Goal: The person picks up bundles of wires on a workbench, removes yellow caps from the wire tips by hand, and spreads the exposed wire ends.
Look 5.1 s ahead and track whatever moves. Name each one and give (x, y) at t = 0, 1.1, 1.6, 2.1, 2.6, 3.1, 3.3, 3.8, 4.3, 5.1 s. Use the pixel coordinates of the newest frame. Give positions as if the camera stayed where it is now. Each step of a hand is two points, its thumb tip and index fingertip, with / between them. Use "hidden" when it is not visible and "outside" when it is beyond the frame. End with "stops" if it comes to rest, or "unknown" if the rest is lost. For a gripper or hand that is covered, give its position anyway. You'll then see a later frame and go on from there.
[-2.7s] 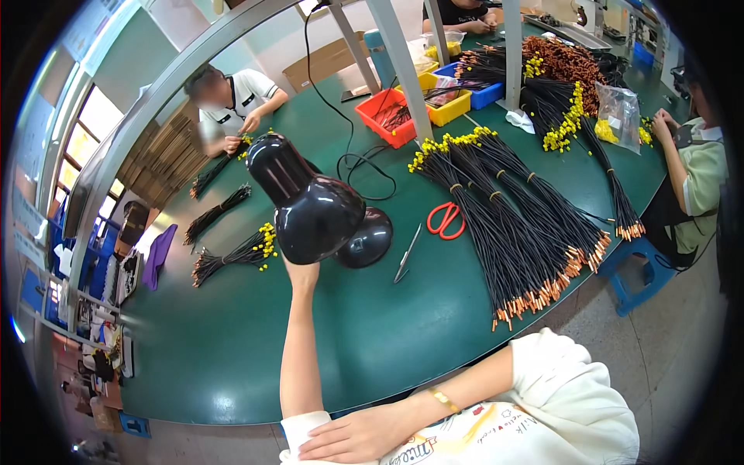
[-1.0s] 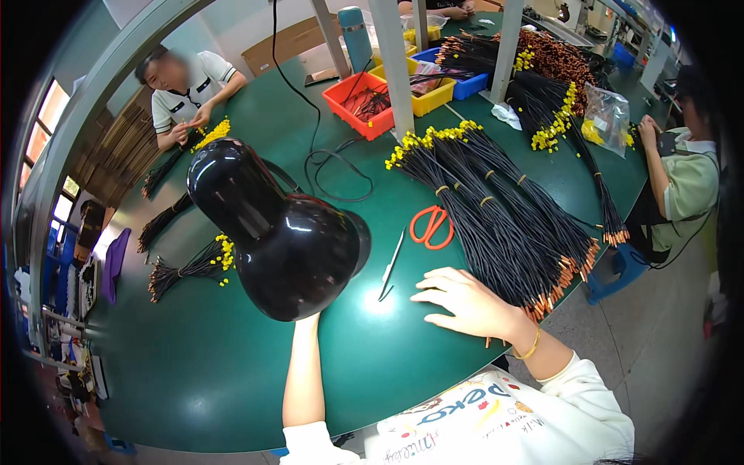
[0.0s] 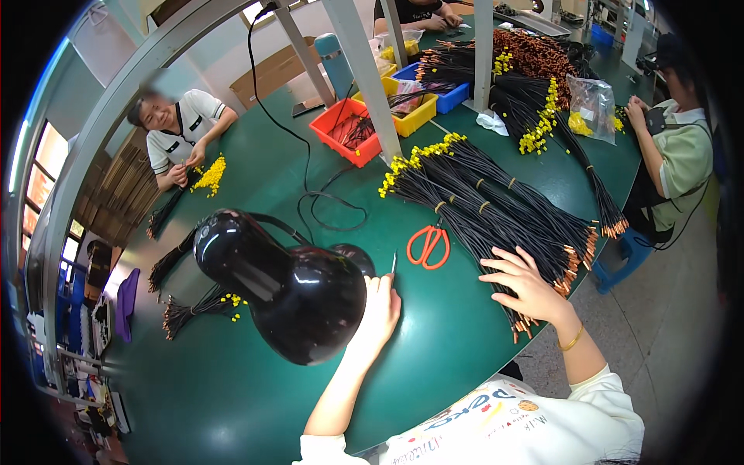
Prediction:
orange-handled scissors: (430, 244) (430, 244) (430, 244) (430, 244) (430, 244) (430, 241) (404, 227) stops
silver utility knife: (392, 277) hidden (377, 216) (377, 238) (377, 238) (377, 238) (377, 230) (371, 237) stops
bundle of black wires with yellow caps: (492, 216) (492, 216) (492, 216) (492, 216) (492, 216) (492, 216) (492, 216) (492, 216) (492, 216) (486, 182)
left hand: (391, 290)/(391, 276) (402, 214)/(396, 206) (406, 215)/(402, 216) (500, 322)/(501, 312) (483, 348)/(482, 321) (432, 269)/(432, 250) (422, 263)/(412, 236) (524, 339)/(526, 321) (537, 360)/(537, 339) (398, 412)/(383, 406)
right hand: (497, 298)/(486, 281) (467, 213)/(454, 188) (462, 215)/(451, 194) (466, 233)/(459, 221) (470, 252)/(474, 248) (475, 275)/(475, 266) (483, 275)/(486, 268) (495, 252)/(487, 237) (506, 257)/(489, 236) (470, 173)/(469, 163)

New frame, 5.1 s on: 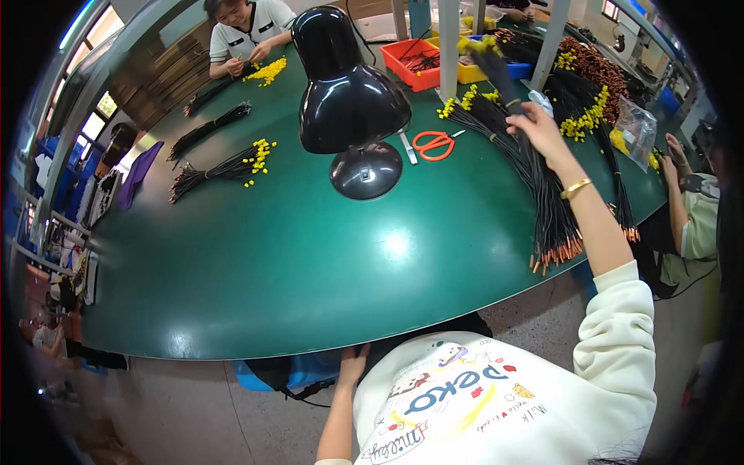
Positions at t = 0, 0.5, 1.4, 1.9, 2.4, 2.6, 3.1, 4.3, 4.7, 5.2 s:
bundle of black wires with yellow caps: (525, 130) (597, 150) (390, 263) (365, 273) (371, 267) (364, 264) (365, 269) (367, 266) (366, 277) (368, 279)
left hand: (367, 344)/(354, 335) (369, 365)/(363, 350) (360, 348)/(363, 316) (378, 250)/(386, 246) (387, 232)/(393, 225) (374, 234)/(376, 227) (371, 249)/(360, 229) (372, 249)/(356, 223) (363, 254)/(349, 233) (366, 257)/(349, 231)
right hand: (513, 116)/(514, 112) (610, 90)/(584, 85) (422, 183)/(398, 184) (355, 225)/(348, 241) (377, 215)/(369, 215) (385, 205)/(379, 201) (392, 203)/(382, 202) (388, 216)/(378, 200) (388, 217)/(385, 204) (390, 211)/(389, 201)

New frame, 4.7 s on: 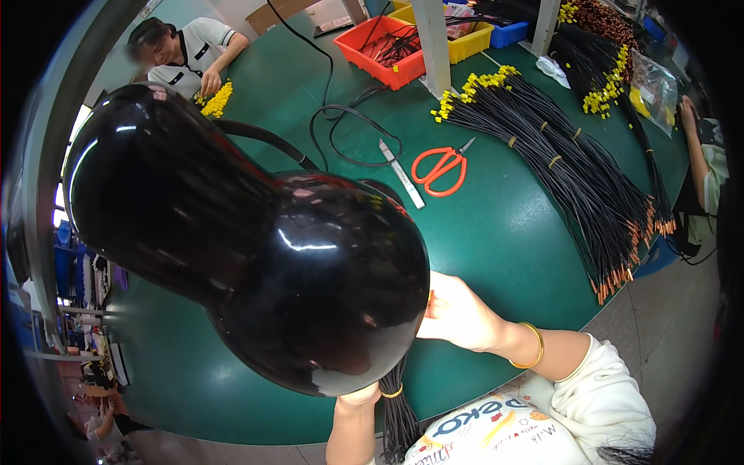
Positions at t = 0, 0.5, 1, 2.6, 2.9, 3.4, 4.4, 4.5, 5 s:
left hand: (381, 342)/(359, 317) (386, 344)/(357, 314) (385, 342)/(360, 314) (372, 346)/(349, 324) (383, 344)/(356, 320) (379, 340)/(353, 320) (372, 347)/(367, 322) (381, 343)/(377, 318) (379, 336)/(368, 317)
right hand: (403, 324)/(396, 303) (404, 312)/(399, 295) (406, 313)/(394, 292) (401, 324)/(397, 311) (403, 313)/(397, 300) (405, 310)/(392, 285) (404, 324)/(391, 313) stops

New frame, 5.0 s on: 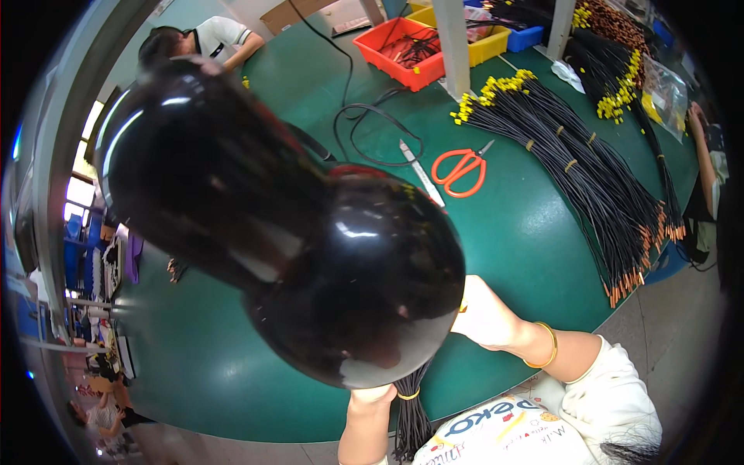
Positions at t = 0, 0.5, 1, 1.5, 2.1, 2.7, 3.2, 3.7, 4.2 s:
bundle of black wires with yellow caps: (408, 392) (413, 392) (409, 394) (411, 390) (428, 372) (420, 379) (417, 380) (408, 389) (412, 389)
left hand: (396, 336)/(385, 317) (407, 338)/(401, 318) (402, 340)/(389, 317) (430, 327)/(425, 305) (439, 311)/(428, 283) (433, 318)/(427, 296) (426, 320)/(426, 297) (421, 332)/(414, 308) (414, 338)/(393, 305)
right hand: (421, 320)/(408, 309) (428, 322)/(416, 317) (424, 323)/(414, 304) (439, 314)/(432, 294) (444, 290)/(439, 266) (437, 297)/(432, 278) (434, 294)/(430, 278) (427, 311)/(416, 286) (441, 315)/(431, 289)

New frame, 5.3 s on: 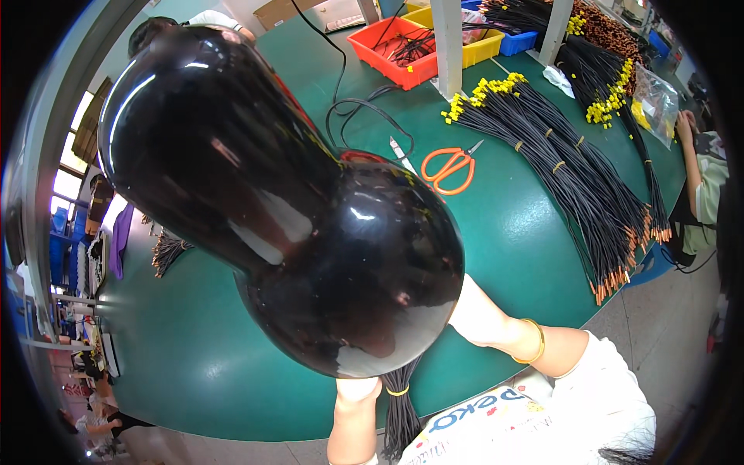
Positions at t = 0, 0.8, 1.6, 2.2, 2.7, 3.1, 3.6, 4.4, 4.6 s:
right hand: (413, 303)/(402, 293) (410, 324)/(405, 305) (412, 320)/(407, 298) (414, 322)/(406, 305) (413, 326)/(405, 307) (415, 323)/(405, 300) (410, 325)/(405, 305) (416, 312)/(408, 291) (411, 326)/(405, 301)

